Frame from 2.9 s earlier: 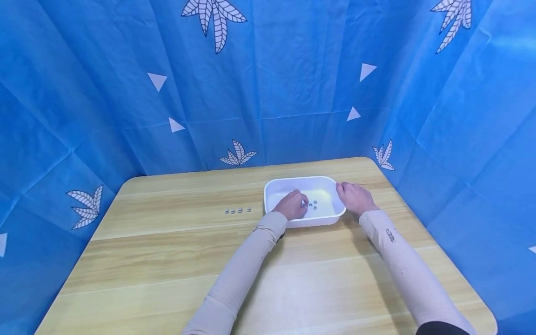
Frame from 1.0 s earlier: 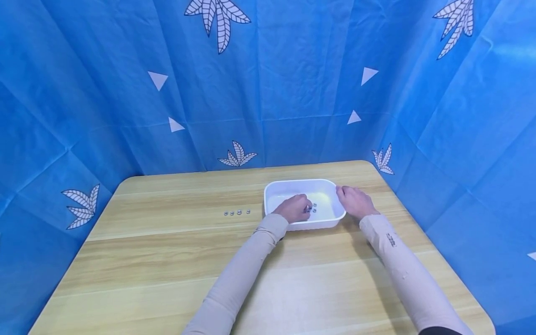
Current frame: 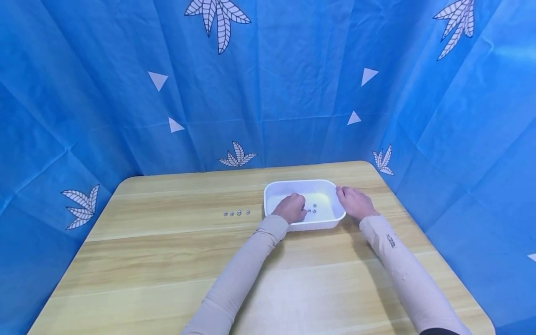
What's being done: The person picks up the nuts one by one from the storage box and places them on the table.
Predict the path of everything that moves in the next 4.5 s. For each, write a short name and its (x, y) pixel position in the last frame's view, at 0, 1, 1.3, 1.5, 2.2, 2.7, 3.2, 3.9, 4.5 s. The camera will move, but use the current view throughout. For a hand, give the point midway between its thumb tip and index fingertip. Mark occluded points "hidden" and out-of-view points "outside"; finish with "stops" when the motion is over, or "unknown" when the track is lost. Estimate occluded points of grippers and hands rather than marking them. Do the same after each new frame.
small silver hex nut: hidden hidden hidden hidden (310, 205) (311, 201) (309, 198) (302, 196) (284, 192)
left hand: (300, 212) (302, 211) (304, 206) (305, 208) (309, 206) (309, 202) (309, 199) (301, 197) (282, 193)

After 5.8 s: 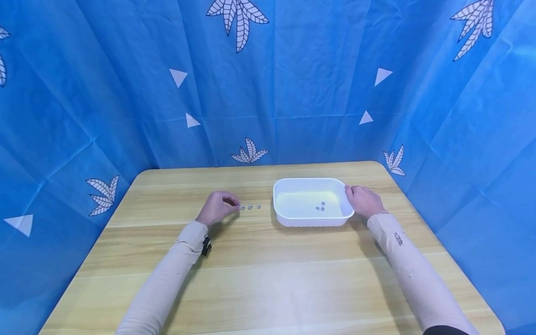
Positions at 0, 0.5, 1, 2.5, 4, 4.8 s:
left hand: (236, 207) (235, 214) (236, 216) (284, 193) (314, 205) (314, 214)

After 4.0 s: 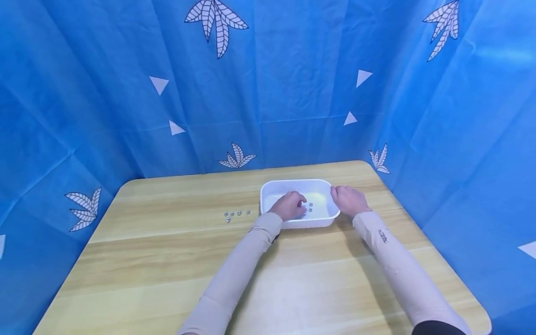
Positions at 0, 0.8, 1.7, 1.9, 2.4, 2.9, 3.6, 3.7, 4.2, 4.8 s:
small silver hex nut: (305, 209) hidden hidden (305, 208) (305, 208) (307, 205) (309, 199) (309, 199) (307, 195) (303, 193)
left hand: (302, 207) (302, 215) (302, 212) (304, 209) (302, 210) (306, 209) (308, 200) (308, 199) (307, 196) (303, 195)

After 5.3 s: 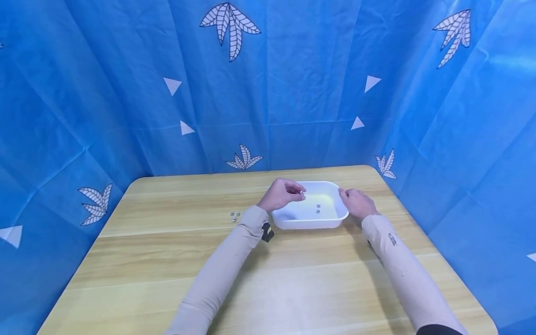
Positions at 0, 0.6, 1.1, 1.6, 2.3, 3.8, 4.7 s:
small silver hex nut: (302, 193) (284, 192) (269, 194) (247, 203) (240, 215) stops
left hand: (302, 195) (283, 194) (267, 196) (247, 204) (238, 218) (235, 215) (240, 209)

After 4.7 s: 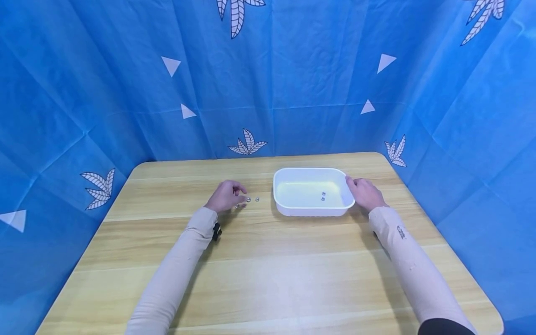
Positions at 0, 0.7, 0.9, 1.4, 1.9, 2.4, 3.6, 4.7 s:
left hand: (243, 197) (279, 181) (293, 184) (307, 190) (310, 195) (314, 196) (321, 205) (317, 203)

